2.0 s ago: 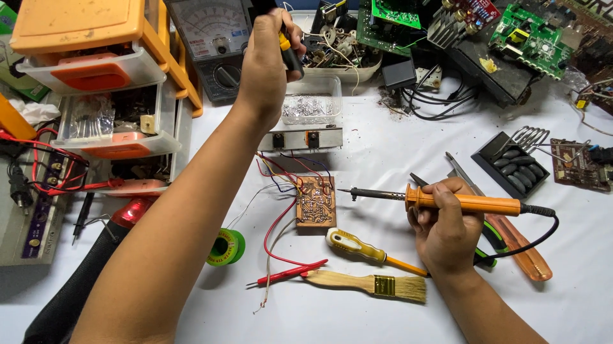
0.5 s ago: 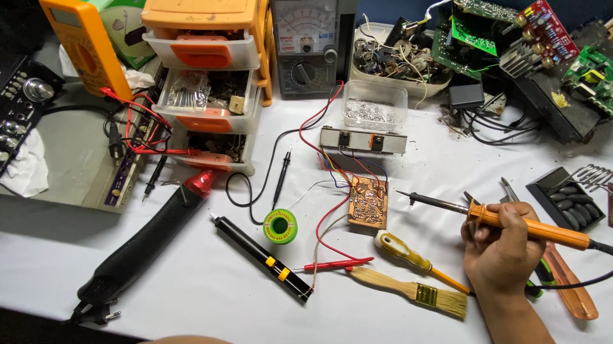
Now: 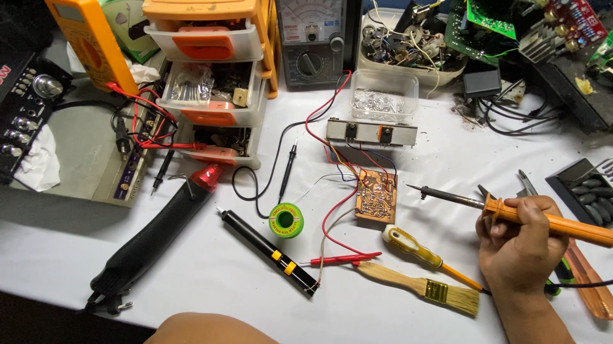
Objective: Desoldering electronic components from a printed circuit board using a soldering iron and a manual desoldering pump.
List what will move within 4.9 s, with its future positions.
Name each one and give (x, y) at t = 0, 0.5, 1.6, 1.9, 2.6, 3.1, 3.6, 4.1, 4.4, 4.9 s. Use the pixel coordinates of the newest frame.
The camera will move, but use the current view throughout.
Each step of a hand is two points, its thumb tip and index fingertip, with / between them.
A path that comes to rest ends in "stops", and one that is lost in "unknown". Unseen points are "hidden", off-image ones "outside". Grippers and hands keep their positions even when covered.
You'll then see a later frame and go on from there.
black and yellow desoldering pump: (269, 252) (269, 252) (245, 272) (240, 213) (277, 239) (329, 213) (341, 226) (324, 233) (323, 253) (295, 230)
small copper circuit board with wires: (375, 196) (375, 196) (375, 196) (330, 222) (327, 219) (359, 192) (369, 196) (369, 197) (369, 197) (373, 200)
red multimeter probe: (344, 259) (344, 259) (344, 259) (337, 258) (315, 265) (344, 243) hidden hidden hidden (342, 254)

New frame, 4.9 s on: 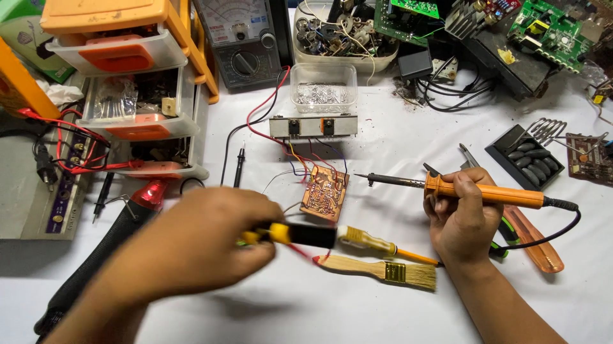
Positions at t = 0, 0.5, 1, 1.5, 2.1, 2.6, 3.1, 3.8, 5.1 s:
orange soldering iron: (460, 191) (459, 191) (459, 189) (467, 190) (467, 190) (464, 189) (469, 187) (455, 187) (446, 191)
black and yellow desoldering pump: (251, 234) (43, 163) (122, 206) (283, 209) (289, 181) (307, 178) (308, 183) (306, 128) (304, 130)
red multimeter probe: (299, 251) (126, 175) (175, 226) stops
left hand: (262, 246)/(265, 243) (79, 167)/(100, 160) (144, 213)/(156, 180) (286, 215)/(299, 198) (308, 200)/(302, 178) (319, 202)/(325, 168) (320, 212)/(321, 177) (322, 142)/(319, 122) (319, 137)/(324, 135)
right hand: (461, 175)/(451, 184) (461, 175)/(451, 184) (462, 174)/(453, 185) (470, 177)/(459, 186) (471, 177)/(460, 186) (468, 176)/(457, 185) (474, 172)/(463, 182) (457, 174)/(448, 184) (446, 177)/(437, 188)

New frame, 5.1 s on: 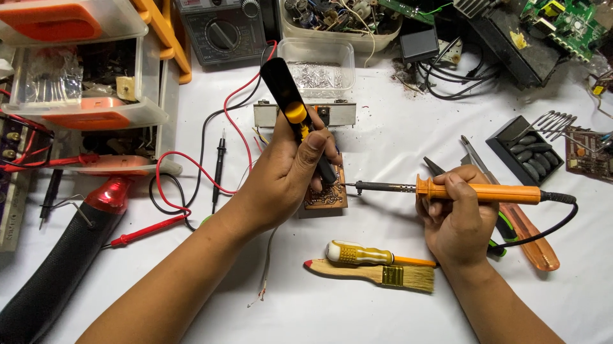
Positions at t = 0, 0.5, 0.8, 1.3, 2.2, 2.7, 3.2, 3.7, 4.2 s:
black and yellow desoldering pump: (301, 124) (300, 123) (298, 121) (298, 119) (304, 131) (302, 129) (305, 132) (311, 137) (312, 139)
left hand: (319, 134)/(323, 130) (319, 132)/(322, 129) (318, 131)/(321, 127) (316, 129)/(319, 125) (322, 135)/(324, 133) (316, 140)/(324, 130) (322, 144)/(328, 135) (329, 147)/(332, 138) (331, 148)/(335, 141)
right hand: (453, 176)/(442, 187) (452, 177)/(442, 187) (452, 176)/(442, 188) (450, 176)/(441, 188) (447, 179)/(438, 189) (445, 177)/(437, 188) (444, 176)/(435, 186) (444, 176)/(429, 185) (444, 176)/(429, 185)

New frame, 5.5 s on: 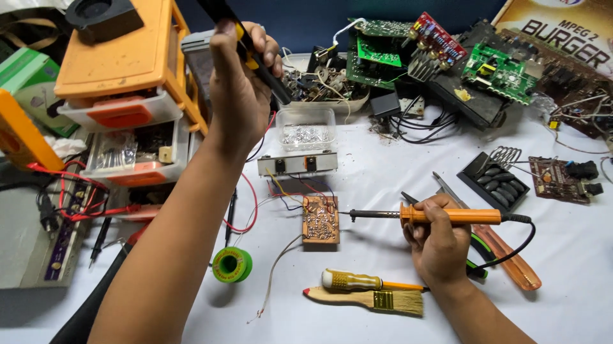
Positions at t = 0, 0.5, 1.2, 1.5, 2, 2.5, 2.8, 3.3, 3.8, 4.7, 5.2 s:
black and yellow desoldering pump: (245, 53) (259, 53) (258, 65) (265, 60) (265, 71) (252, 70) (251, 64) (285, 188) (286, 212) (289, 150) (286, 155)
left hand: (227, 27)/(257, 49) (252, 29)/(260, 37) (247, 42)/(264, 58) (265, 43)/(269, 45) (219, 35)/(266, 72) (240, 48)/(256, 60) (260, 51)/(255, 40) (311, 222)/(313, 199) (308, 244)/(306, 222) (298, 161)/(303, 136) (294, 168)/(294, 140)

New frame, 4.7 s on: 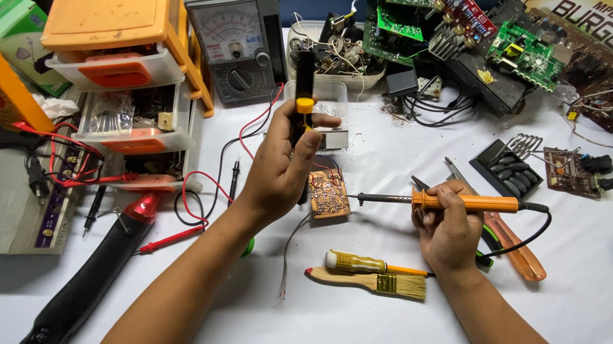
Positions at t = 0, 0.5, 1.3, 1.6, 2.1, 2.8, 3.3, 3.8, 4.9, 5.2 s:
black and yellow desoldering pump: (304, 122) (298, 128) (310, 143) (310, 144) (310, 143) (309, 144) (309, 144) (308, 143) (320, 156) (318, 158)
left hand: (314, 134)/(318, 108) (307, 142)/(307, 113) (323, 155)/(325, 138) (324, 158)/(326, 140) (324, 156)/(325, 142) (321, 156)/(324, 141) (321, 155)/(324, 140) (321, 154)/(324, 139) (336, 170)/(337, 155) (333, 168)/(337, 157)
right hand: (443, 189)/(433, 199) (443, 189)/(434, 200) (441, 190)/(432, 201) (447, 191)/(439, 202) (438, 190)/(431, 202) stops

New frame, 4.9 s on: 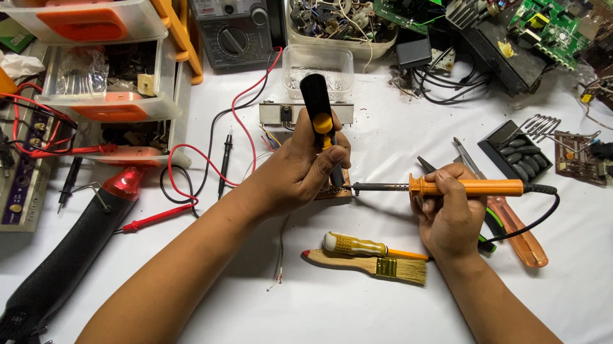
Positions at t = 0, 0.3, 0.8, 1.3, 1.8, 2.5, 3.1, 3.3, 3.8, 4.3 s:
black and yellow desoldering pump: (325, 132) (322, 134) (270, 85) (275, 12) (280, 5) (303, 131) (301, 127) (300, 127) (306, 130) (311, 134)
left hand: (342, 149)/(343, 132) (340, 146)/(343, 134) (285, 97)/(289, 71) outside/(278, 12) outside (321, 148)/(322, 126) (321, 141)/(320, 124) (321, 140)/(319, 124) (327, 145)/(325, 125) (333, 150)/(328, 134)
right hand: (440, 173)/(428, 182) (442, 173)/(431, 184) (454, 172)/(445, 184) (453, 172)/(444, 184) (452, 173)/(442, 185) (439, 174)/(432, 187) stops

